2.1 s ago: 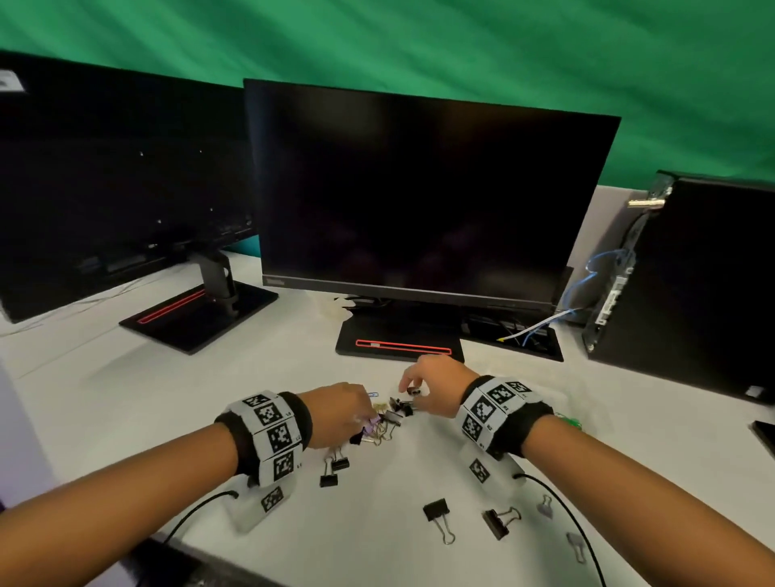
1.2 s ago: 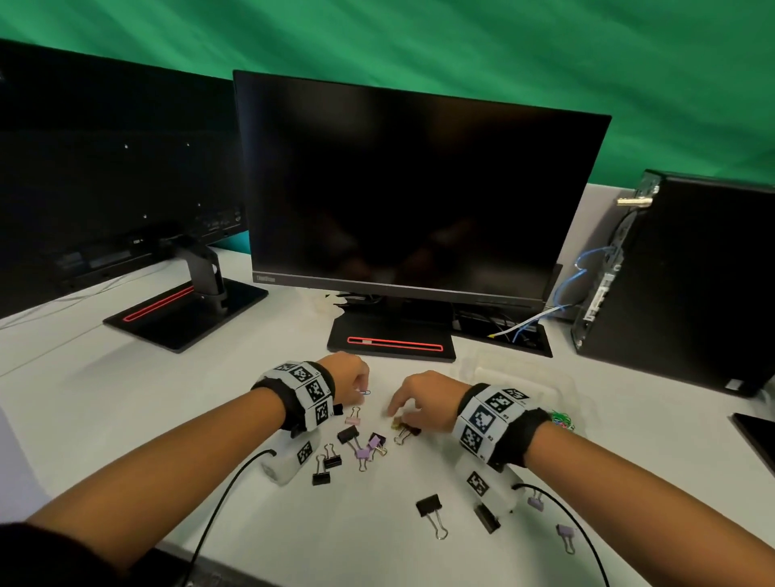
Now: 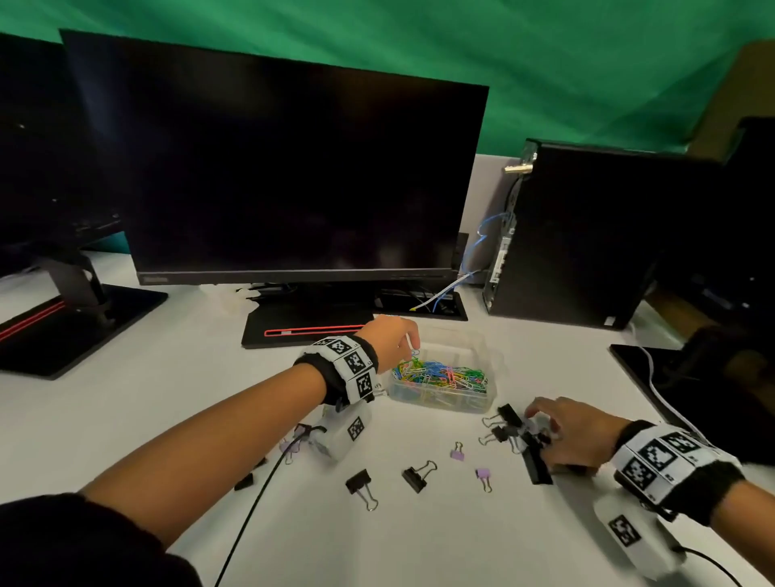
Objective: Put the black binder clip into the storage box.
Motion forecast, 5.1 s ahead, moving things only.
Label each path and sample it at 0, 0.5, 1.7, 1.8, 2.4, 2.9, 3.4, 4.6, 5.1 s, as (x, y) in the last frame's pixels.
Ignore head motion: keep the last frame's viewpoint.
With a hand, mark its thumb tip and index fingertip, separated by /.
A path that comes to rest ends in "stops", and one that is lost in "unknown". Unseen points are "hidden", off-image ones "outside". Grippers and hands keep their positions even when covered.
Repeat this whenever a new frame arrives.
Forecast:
large black binder clip: (536, 464) (492, 499) (453, 501) (449, 508) (442, 512) (443, 461) (452, 400) (461, 308) (449, 330)
purple binder clip: (483, 476) (483, 476) (450, 473) (450, 475) hidden hidden (454, 471) stops
black binder clip: (243, 482) (243, 482) (243, 482) (243, 482) (243, 482) (243, 482) (255, 464) (280, 413) hidden
black binder clip: hidden hidden (266, 470) (284, 474) (307, 484) stops
black binder clip: (280, 438) (280, 438) (280, 438) (280, 438) (280, 438) (280, 438) (280, 438) (280, 438) (290, 422)
black binder clip: hidden (255, 404) (261, 408) (279, 407) (310, 408) (293, 375) hidden hidden hidden
left hand: (401, 343)/(415, 346) (455, 417)/(474, 424) (279, 477)/(271, 394) (296, 481)/(284, 393) (328, 421)/(317, 407) (309, 390)/(311, 380) (271, 488)/(261, 456) (301, 420)/(296, 427) (308, 437)/(299, 429)
right hand: (536, 454)/(523, 416) (509, 474)/(488, 447) (451, 502)/(413, 420) (447, 507)/(408, 421) (451, 538)/(426, 482) (449, 468)/(454, 445) (427, 420)/(438, 409) (460, 317)/(465, 312) (446, 343)/(451, 347)

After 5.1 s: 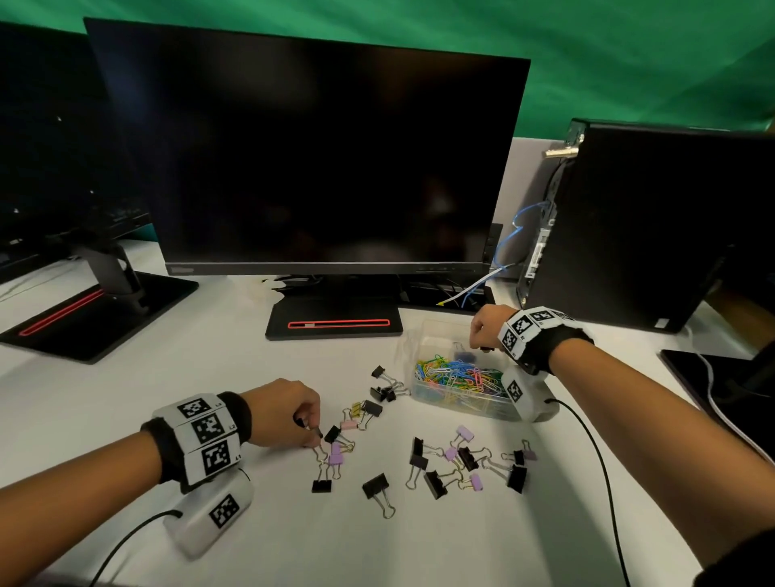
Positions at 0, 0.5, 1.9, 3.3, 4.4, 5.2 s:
black binder clip: (436, 484) (436, 484) (436, 484) (436, 484) (406, 473) hidden
large black binder clip: (475, 331) (461, 356) stops
black binder clip: (304, 422) (323, 421) hidden hidden hidden hidden
black binder clip: (372, 409) (372, 409) (372, 409) (372, 409) (378, 452) (425, 311)
black binder clip: (517, 478) (517, 478) (517, 478) (494, 497) hidden hidden
left hand: (324, 436)/(315, 427) (326, 421)/(314, 417) (443, 332)/(437, 332) (322, 507)/(339, 393) (386, 456)/(390, 438) (432, 331)/(435, 319)
right hand: (472, 343)/(477, 346) (508, 347)/(507, 331) (492, 369)/(484, 356) (467, 525)/(443, 417) (423, 481)/(418, 457) (455, 479)/(452, 477)

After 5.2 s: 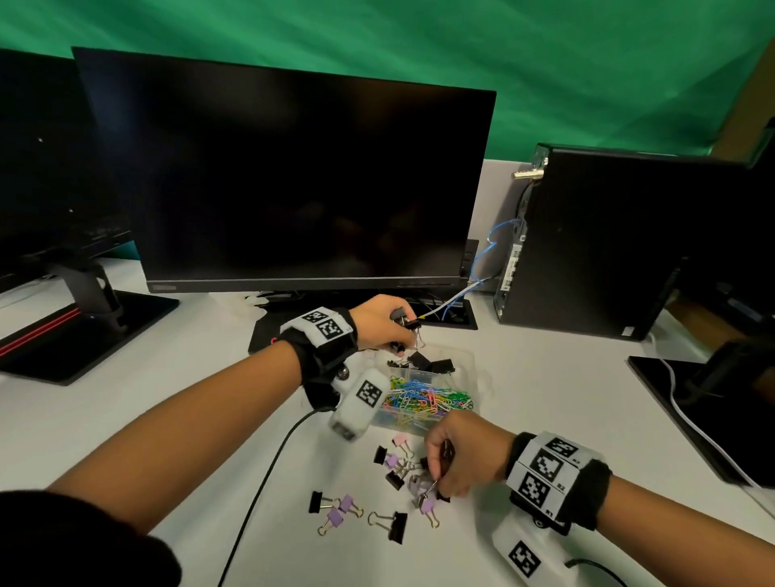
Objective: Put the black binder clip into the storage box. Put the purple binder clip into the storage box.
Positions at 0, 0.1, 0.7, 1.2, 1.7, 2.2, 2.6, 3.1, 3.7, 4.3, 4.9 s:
black binder clip: (396, 526) (396, 526) (396, 526) (396, 526) (396, 526) (397, 537) (376, 526) (358, 515) (342, 507) stops
purple binder clip: (427, 506) (427, 506) (427, 506) (427, 506) (427, 506) (431, 513) (433, 517) (449, 515) stops
purple binder clip: (335, 517) (335, 517) (335, 517) (335, 517) (336, 516) (364, 496) hidden hidden hidden hidden hidden
left hand: (413, 342)/(415, 331) (417, 337)/(419, 323) (405, 331)/(411, 323) (371, 388)/(379, 390) (341, 517)/(349, 456) (392, 554)/(389, 448) (400, 520)/(398, 460) (382, 489)/(380, 482) (359, 457)/(377, 454) (401, 344)/(407, 336) (415, 346)/(420, 340)
right hand: (438, 486)/(434, 483) (440, 485)/(436, 481) (445, 386)/(450, 378) (454, 340)/(442, 342) (448, 426)/(435, 420) (410, 543)/(391, 432) (402, 515)/(395, 465) (423, 514)/(417, 488) (434, 482)/(427, 476) (445, 357)/(446, 349) (404, 402)/(408, 392)

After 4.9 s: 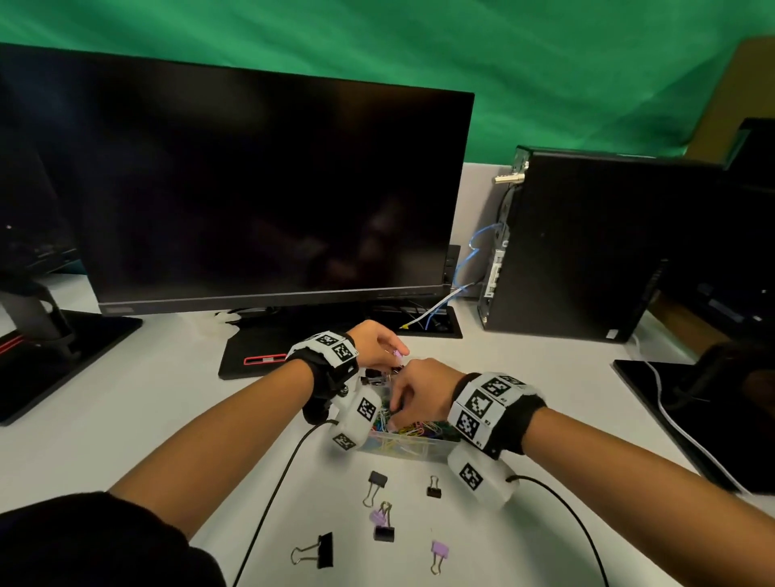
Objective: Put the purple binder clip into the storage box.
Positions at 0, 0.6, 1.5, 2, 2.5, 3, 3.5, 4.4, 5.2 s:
black binder clip: (322, 551) (322, 551) (350, 538) (360, 541) hidden hidden hidden hidden hidden
purple binder clip: (378, 517) (378, 517) (378, 517) (391, 515) (388, 512) (397, 522) (397, 522) (396, 522) (434, 394)
left hand: (398, 361)/(404, 354) (370, 365)/(381, 369) (371, 541)/(382, 449) (391, 546)/(404, 506) (384, 514)/(392, 509) (386, 423)/(391, 427) (400, 352)/(401, 351) (392, 516)/(401, 491) (428, 391)/(427, 386)
right hand: (388, 426)/(392, 413) (409, 382)/(413, 386) (432, 575)/(404, 483) (431, 548)/(427, 544) (442, 546)/(434, 543) (444, 527)/(440, 528) (438, 477)/(432, 476) (420, 427)/(425, 426) (437, 476)/(419, 469)

